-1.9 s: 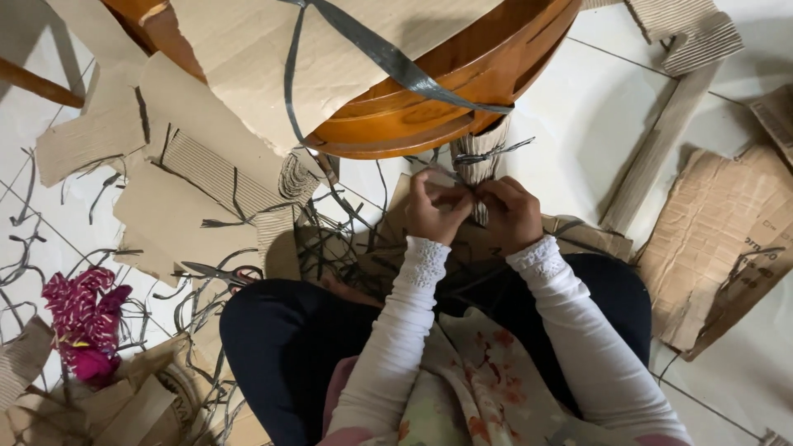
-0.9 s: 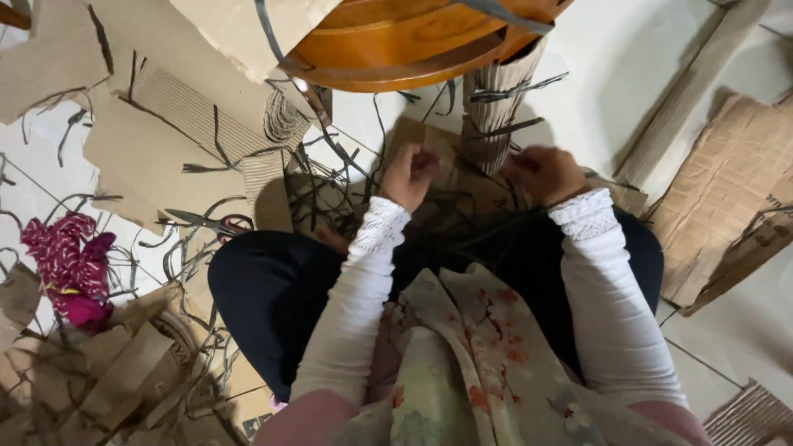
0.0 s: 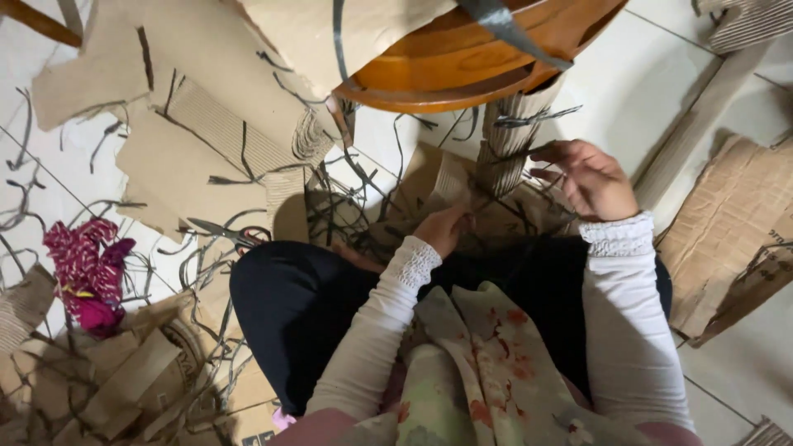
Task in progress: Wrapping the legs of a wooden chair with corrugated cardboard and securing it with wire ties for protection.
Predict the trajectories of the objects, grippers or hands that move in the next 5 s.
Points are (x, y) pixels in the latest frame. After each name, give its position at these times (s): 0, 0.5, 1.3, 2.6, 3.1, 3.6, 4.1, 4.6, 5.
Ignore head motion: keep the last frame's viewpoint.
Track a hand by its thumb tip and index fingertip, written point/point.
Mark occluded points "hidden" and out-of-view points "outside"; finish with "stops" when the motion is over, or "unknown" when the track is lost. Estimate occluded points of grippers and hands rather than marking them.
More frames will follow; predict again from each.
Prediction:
dark plastic tie: (535, 186) (536, 184) (531, 171) (507, 180) (504, 197) (502, 198) (514, 201) (514, 188) (512, 193)
left hand: (461, 219)/(473, 212) (455, 210)/(459, 209) (454, 173)/(447, 141) (467, 191)/(461, 189) (491, 199)/(490, 195) (489, 210)/(498, 198) (503, 183)/(512, 189) (508, 198)/(509, 188) (502, 187)/(503, 179)
right hand: (571, 164)/(561, 154) (544, 202)/(538, 201) (547, 129)/(544, 126) (534, 166)/(532, 163) (524, 198)/(520, 195) (502, 216)/(507, 214) (515, 216)/(511, 203) (515, 190)/(516, 181) (514, 185)/(513, 187)

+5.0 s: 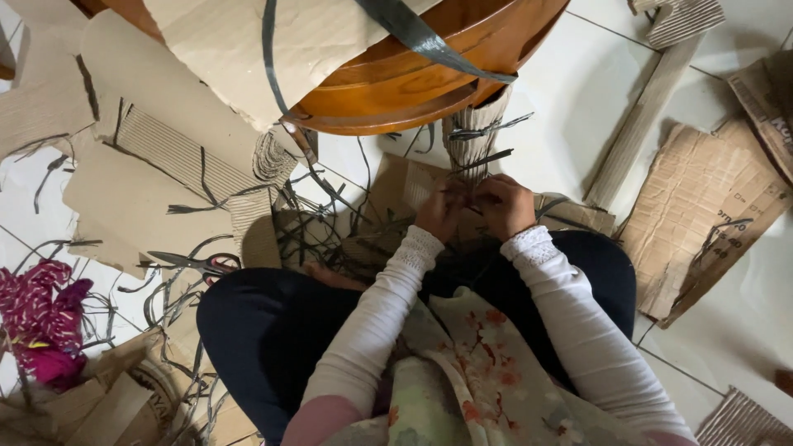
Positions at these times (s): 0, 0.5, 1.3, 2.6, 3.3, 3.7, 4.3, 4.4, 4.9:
left hand: (461, 196)/(462, 189) (456, 193)/(451, 182) (458, 199)/(442, 188) (459, 206)/(473, 193) (475, 189)/(476, 180) (467, 192)/(473, 189) (457, 190)/(460, 191) (458, 189)/(461, 190) (452, 188)/(450, 186)
right hand: (473, 194)/(471, 196) (463, 204)/(463, 201) (469, 216)/(462, 213) (501, 175)/(494, 173) (491, 188)/(484, 179) (477, 184)/(474, 187) (477, 183)/(474, 186) (480, 181)/(471, 185) (480, 187)/(462, 187)

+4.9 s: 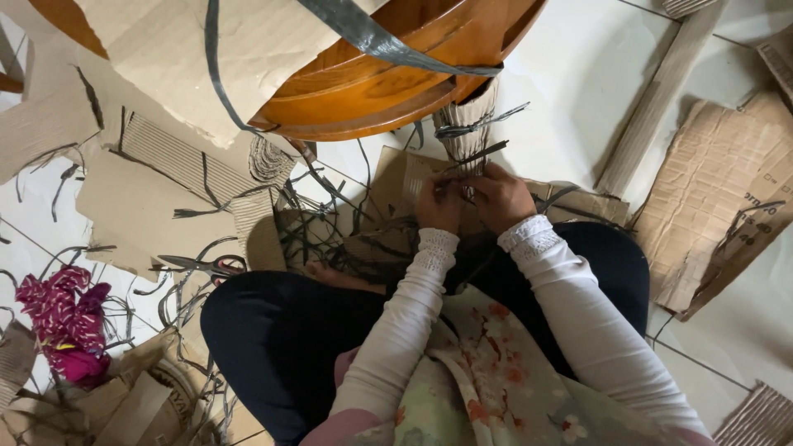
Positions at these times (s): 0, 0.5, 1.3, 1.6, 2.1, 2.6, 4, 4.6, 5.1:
dark plastic tie: (465, 183) (459, 182) (460, 185) (460, 183) (468, 184) (471, 184) (481, 191) (468, 194) (469, 189)
left hand: (453, 182)/(451, 179) (450, 179)/(446, 175) (450, 185)/(451, 182) (451, 183)/(453, 179) (460, 193)/(454, 185) (461, 190)/(453, 186) (474, 191)/(475, 188) (472, 190)/(472, 185) (461, 186)/(457, 181)
right hand: (480, 182)/(461, 183) (465, 183)/(456, 188) (459, 193)/(461, 197) (463, 189)/(464, 195) (473, 187)/(476, 182) (483, 185)/(485, 174) (488, 191)/(490, 188) (474, 194)/(464, 188) (476, 185)/(466, 186)

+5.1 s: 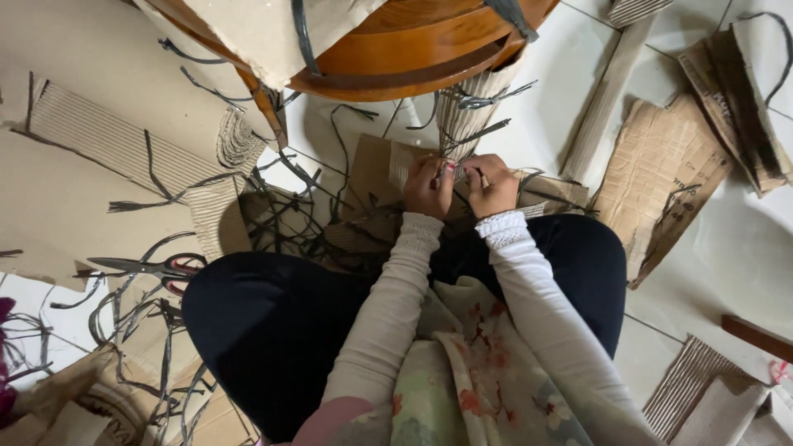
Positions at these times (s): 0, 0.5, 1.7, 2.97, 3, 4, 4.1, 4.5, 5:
long folded cardboard strip: (606, 102) (606, 102) (606, 102) (606, 102) (606, 102) (606, 102) (606, 102) (593, 83) (591, 73)
dark plastic tie: (460, 171) (453, 174) (446, 178) (452, 139) stops
dark plastic tie: hidden hidden hidden (481, 165) (479, 165) (536, 178) (543, 177) (544, 167) (540, 150)
left hand: (451, 168)/(447, 164) (447, 166)/(443, 162) (434, 177)/(434, 178) (417, 240)/(409, 223) (419, 238)/(412, 227) (524, 188)/(530, 181) (538, 183)/(542, 176) (555, 166)/(562, 153) (553, 149)/(538, 129)
right hand: (468, 167)/(461, 167) (454, 174)/(453, 171) (457, 170)/(460, 172) (447, 194)/(443, 199) (444, 193)/(441, 199) (536, 169)/(545, 166) (546, 168)/(554, 168) (545, 165)/(564, 161) (524, 161)/(529, 168)

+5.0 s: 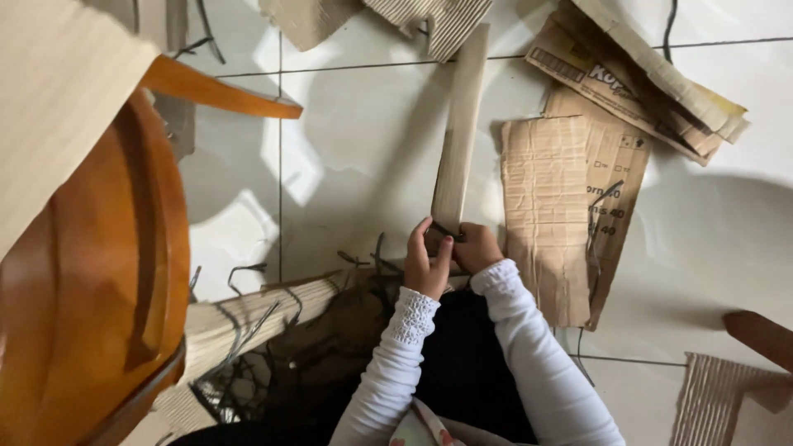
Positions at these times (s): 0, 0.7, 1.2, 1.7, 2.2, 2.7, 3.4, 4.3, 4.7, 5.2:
wooden chair with cardboard-covered seat: (68, 235) (68, 235) (68, 235) (142, 136) (32, 164) (64, 167) (54, 163) (40, 199) (94, 194) (25, 246)
long folded cardboard strip: (460, 134) (471, 149) (372, 96) (341, 115) (139, 205) (112, 285) (11, 400) outside outside (325, 341)
dark plastic tie: (449, 233) (386, 392) (328, 336) (308, 347) hidden hidden hidden hidden hidden hidden
left hand: (449, 240)/(429, 219) (337, 346)/(338, 317) (259, 390)/(249, 365) (269, 365)/(209, 333) (108, 414)/(94, 374) (160, 410)/(122, 394) (147, 419)/(129, 408) outside (138, 413)/(100, 416) (260, 425)/(136, 444)
right hand: (445, 242)/(455, 246) (335, 333)/(333, 316) (297, 305)/(318, 291) (279, 317)/(284, 287) outside/(126, 442) outside outside/(126, 445) outside/(122, 441) outside/(116, 439) (258, 303)/(241, 277)

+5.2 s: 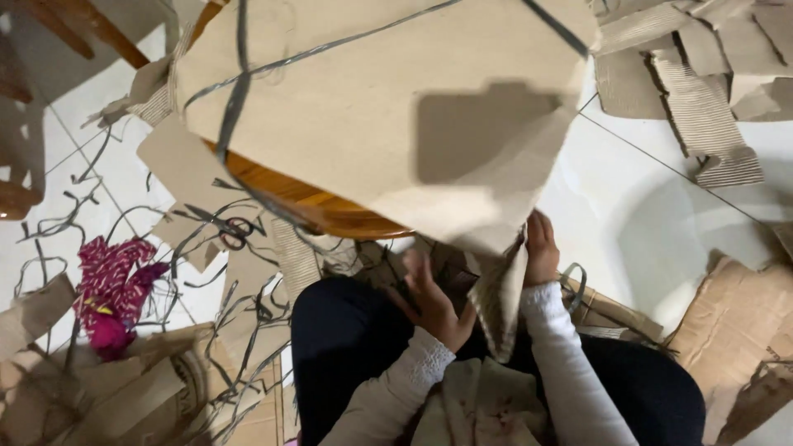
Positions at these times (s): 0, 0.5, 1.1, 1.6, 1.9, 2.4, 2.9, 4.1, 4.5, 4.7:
wooden chair with cardboard-covered seat: (390, 105) (364, 121) (405, 118) (422, 122) (435, 75) (487, 36) (499, 58) (429, 117) (434, 103) (431, 107)
long folded cardboard strip: (502, 291) (519, 221) (607, 182) (613, 193) (619, 121) (627, 115) (627, 131) (579, 144) (580, 134) (589, 138)
dark plastic tie: hidden hidden hidden hidden hidden (512, 224) (502, 242) stops
left hand: (472, 301)/(424, 252) (482, 298)/(487, 277) (411, 259)/(395, 245) (332, 249)/(305, 233) (328, 212)/(308, 195) (332, 156)/(314, 142) (354, 159)/(334, 131) (489, 291)/(486, 273) (480, 260)/(482, 263) (480, 262)/(484, 243)
right hand: (517, 233)/(525, 211) (485, 216)/(499, 173) (455, 205)/(474, 166) (443, 213)/(459, 176) (454, 201)/(478, 164) (491, 207)/(526, 175) (501, 206)/(542, 178) (506, 195)/(526, 165) (512, 188)/(525, 170) (497, 196)/(528, 168)

